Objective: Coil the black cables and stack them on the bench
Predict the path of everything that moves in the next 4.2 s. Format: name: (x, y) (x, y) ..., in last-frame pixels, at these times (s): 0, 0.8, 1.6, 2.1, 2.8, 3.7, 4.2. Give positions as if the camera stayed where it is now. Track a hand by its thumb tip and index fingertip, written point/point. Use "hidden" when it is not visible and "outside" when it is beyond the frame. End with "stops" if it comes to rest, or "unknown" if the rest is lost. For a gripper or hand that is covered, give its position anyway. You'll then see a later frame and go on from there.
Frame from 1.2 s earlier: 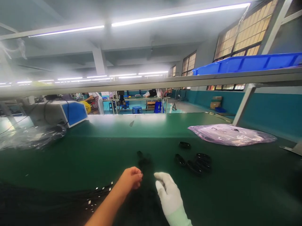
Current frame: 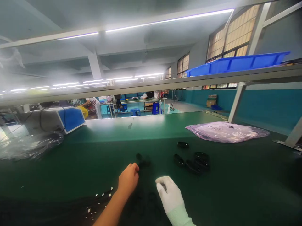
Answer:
left hand: (135, 174)/(138, 173) (137, 184)/(138, 187) (143, 183)/(145, 184) (140, 163)/(137, 162) (135, 180)/(136, 183) (129, 171)/(127, 174) (143, 187)/(142, 190)
right hand: (160, 184)/(156, 184) (164, 183)/(162, 185) (164, 179)/(157, 179) (159, 183)/(161, 190) (153, 183)/(153, 187) (157, 182)/(159, 189) (146, 191)/(145, 193)

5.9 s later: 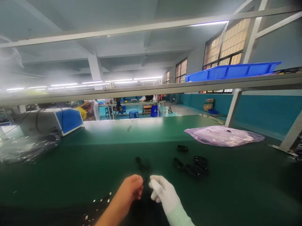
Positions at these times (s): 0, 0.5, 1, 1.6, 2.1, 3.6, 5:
left hand: (146, 179)/(142, 185) (137, 182)/(135, 187) (140, 166)/(139, 164) (143, 178)/(140, 180) (139, 182)/(137, 186) (139, 189)/(138, 196) (142, 188)/(143, 194)
right hand: (152, 181)/(150, 181) (153, 186)/(153, 191) (159, 179)/(159, 186) (146, 177)/(147, 181) (151, 187)/(149, 189) (152, 196)/(149, 194) (149, 189)/(149, 195)

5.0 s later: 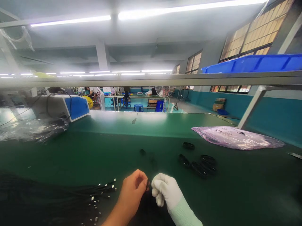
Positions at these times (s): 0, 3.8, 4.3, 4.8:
black cable: hidden outside (152, 224) outside
right hand: (153, 181)/(153, 187) (154, 211)/(147, 223) outside outside

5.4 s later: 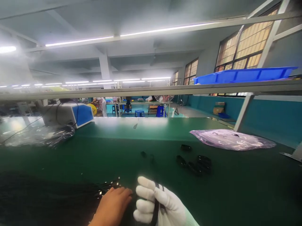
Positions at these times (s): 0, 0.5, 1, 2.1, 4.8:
black cable: (157, 204) (147, 212) (148, 212) (143, 218) (147, 225)
left hand: (128, 196)/(131, 201) (138, 219)/outside (130, 201)/(135, 209) (131, 191)/(135, 194) (134, 220)/(150, 217)
right hand: (159, 193)/(145, 184) outside/(134, 220) unknown

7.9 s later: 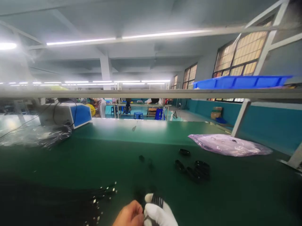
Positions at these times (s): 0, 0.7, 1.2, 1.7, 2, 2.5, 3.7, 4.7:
black cable: (156, 206) (152, 209) (145, 224) (154, 222) (153, 218) (152, 224) (142, 215) (142, 215)
left hand: (149, 213)/(141, 218) outside/(145, 206) outside/(149, 217) outside (140, 208)/(144, 199) (145, 221)/(152, 202) (141, 208)/(139, 215) (132, 199)/(141, 197)
right hand: (148, 202)/(145, 200) outside/(139, 196) outside/(146, 188) outside/(143, 216) outside/(140, 208) (157, 195)/(137, 220) (140, 224)/(135, 207) (145, 200)/(132, 210)

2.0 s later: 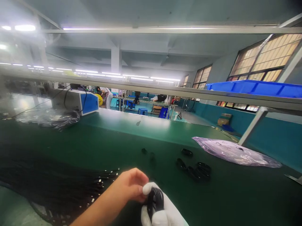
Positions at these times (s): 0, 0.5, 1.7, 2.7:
black cable: (155, 203) (153, 207) (144, 199) (143, 199)
left hand: (144, 192)/(147, 185) (148, 204)/(155, 190) (143, 193)/(140, 199) (135, 184)/(143, 184)
right hand: (157, 220)/(143, 193) (160, 184)/(139, 202) (143, 206)/(138, 191) (147, 187)/(134, 193)

